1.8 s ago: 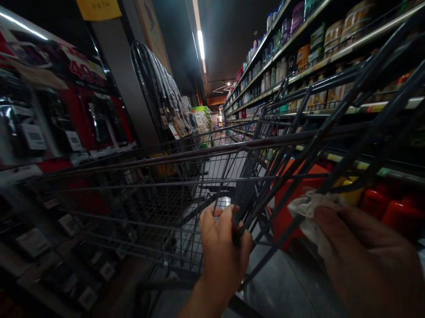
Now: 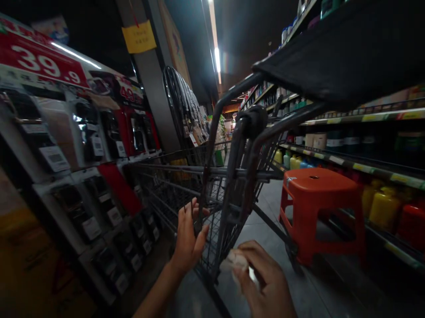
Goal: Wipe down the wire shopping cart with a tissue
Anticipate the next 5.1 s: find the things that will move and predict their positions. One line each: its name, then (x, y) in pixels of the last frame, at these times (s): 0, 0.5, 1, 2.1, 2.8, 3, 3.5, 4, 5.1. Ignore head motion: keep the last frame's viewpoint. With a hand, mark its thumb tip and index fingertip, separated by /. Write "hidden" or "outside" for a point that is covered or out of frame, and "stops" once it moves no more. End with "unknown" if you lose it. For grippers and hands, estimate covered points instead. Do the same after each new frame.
crumpled white tissue: (238, 263) (239, 212) (205, 235) (204, 240) (196, 205) (198, 217) (206, 203) (197, 214) (211, 215)
black wire shopping cart: (212, 190) (213, 184) (213, 183) (216, 185) (222, 176) (223, 172) (222, 173) (220, 179) (220, 179)
left hand: (202, 224)/(200, 201) (190, 251)/(176, 213) (203, 236)/(184, 210) (205, 231)/(181, 199) (188, 221)/(173, 198) (188, 221)/(173, 197) (190, 221)/(173, 196) (192, 221)/(175, 194) (190, 223)/(177, 199)
right hand: (237, 259)/(228, 262) (241, 214)/(241, 208) (210, 228)/(195, 227) (213, 238)/(202, 245) (203, 208)/(192, 209) (205, 219)/(196, 221) (212, 211)/(204, 205) (201, 227)/(191, 230) (214, 221)/(211, 226)

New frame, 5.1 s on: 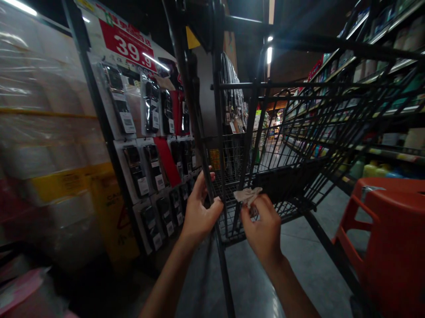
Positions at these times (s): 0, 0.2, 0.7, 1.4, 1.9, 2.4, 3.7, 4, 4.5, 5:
crumpled white tissue: (247, 196) (245, 205) (227, 199) (244, 232) (247, 185) (239, 229) (227, 243) (245, 236) (266, 202) (254, 217)
right hand: (250, 205)/(245, 209) (248, 214)/(246, 219) (230, 202)/(221, 200) (247, 227)/(241, 237) (253, 197)/(246, 187) (242, 231)/(234, 231) (233, 241)/(225, 238) (252, 247)/(243, 244) (268, 211)/(260, 203) (260, 220)/(251, 214)

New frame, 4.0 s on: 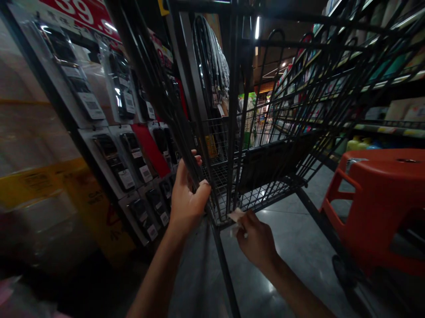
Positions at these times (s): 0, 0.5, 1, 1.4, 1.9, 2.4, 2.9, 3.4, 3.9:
crumpled white tissue: (237, 217) (256, 182) (245, 197) (267, 189) (247, 197) (248, 191) (253, 202) (247, 189) (247, 187)
right hand: (244, 226)/(235, 225) (259, 190)/(250, 183) (251, 200)/(241, 195) (267, 197)/(268, 193) (250, 202)/(246, 200) (248, 194)/(248, 191) (257, 207)/(254, 206) (251, 197)/(242, 187) (247, 197)/(245, 187)

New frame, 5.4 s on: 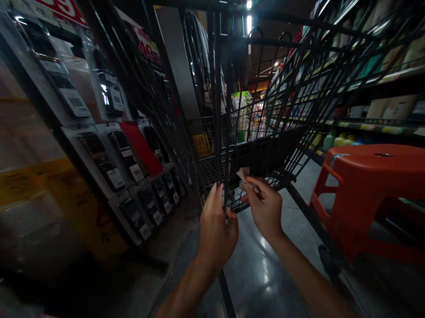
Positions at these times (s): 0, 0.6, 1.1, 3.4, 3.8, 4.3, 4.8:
crumpled white tissue: (244, 177) (237, 188) (251, 155) (226, 212) (240, 204) (261, 191) (239, 199)
left hand: (227, 211)/(225, 186) (221, 199)/(217, 184) (221, 203)/(219, 185) (223, 215)/(218, 185) stops
right hand: (246, 185)/(243, 180) (242, 200)/(230, 188) (254, 166)/(247, 161) (224, 219)/(218, 221) (229, 222)/(223, 227) (257, 192)/(261, 185) (243, 202)/(237, 201)

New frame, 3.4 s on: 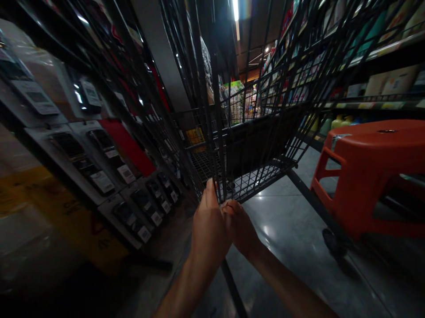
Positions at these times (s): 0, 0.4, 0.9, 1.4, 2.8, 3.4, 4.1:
crumpled white tissue: (226, 207) (239, 196) (261, 180) (238, 191) (215, 211) (207, 228) (204, 203)
black wire shopping cart: (232, 119) (233, 117) (232, 118) (233, 121) (217, 124) (205, 125) (208, 124)
left hand: (221, 210)/(213, 179) (222, 210)/(212, 179) (220, 214)/(214, 179) (221, 211)/(215, 178) (189, 223)/(183, 195) (168, 205)/(175, 202) (168, 205)/(174, 200)
right hand: (224, 214)/(217, 216) (229, 217)/(223, 223) (257, 182)/(261, 174) (242, 194)/(236, 193) (224, 214)/(211, 210) (218, 225)/(204, 232) (213, 204)/(199, 204)

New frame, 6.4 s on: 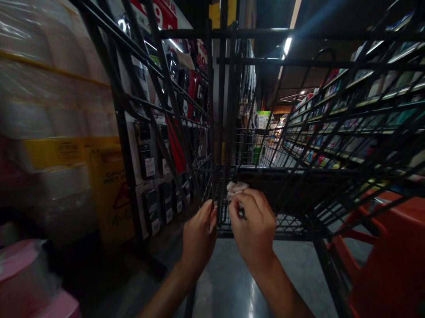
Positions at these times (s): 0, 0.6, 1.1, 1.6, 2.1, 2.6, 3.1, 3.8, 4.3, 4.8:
crumpled white tissue: (236, 191) (268, 207) (266, 186) (254, 214) (291, 190) (271, 209) (258, 228) (275, 200) (255, 229) (268, 222)
left hand: (215, 210)/(218, 206) (215, 210)/(216, 206) (214, 210)/(217, 208) (214, 210)/(217, 206) (215, 211)/(216, 206) (216, 211)/(214, 206) (216, 211)/(215, 205) (215, 211)/(215, 207) (223, 237)/(225, 212) (247, 236)/(236, 203)
right hand: (239, 198)/(229, 201) (276, 216)/(269, 207) (273, 195)/(261, 186) (266, 222)/(251, 215) (300, 197)/(290, 191) (279, 216)/(268, 209) (269, 238)/(258, 234) (279, 210)/(272, 202) (263, 235)/(253, 233) (277, 233)/(267, 224)

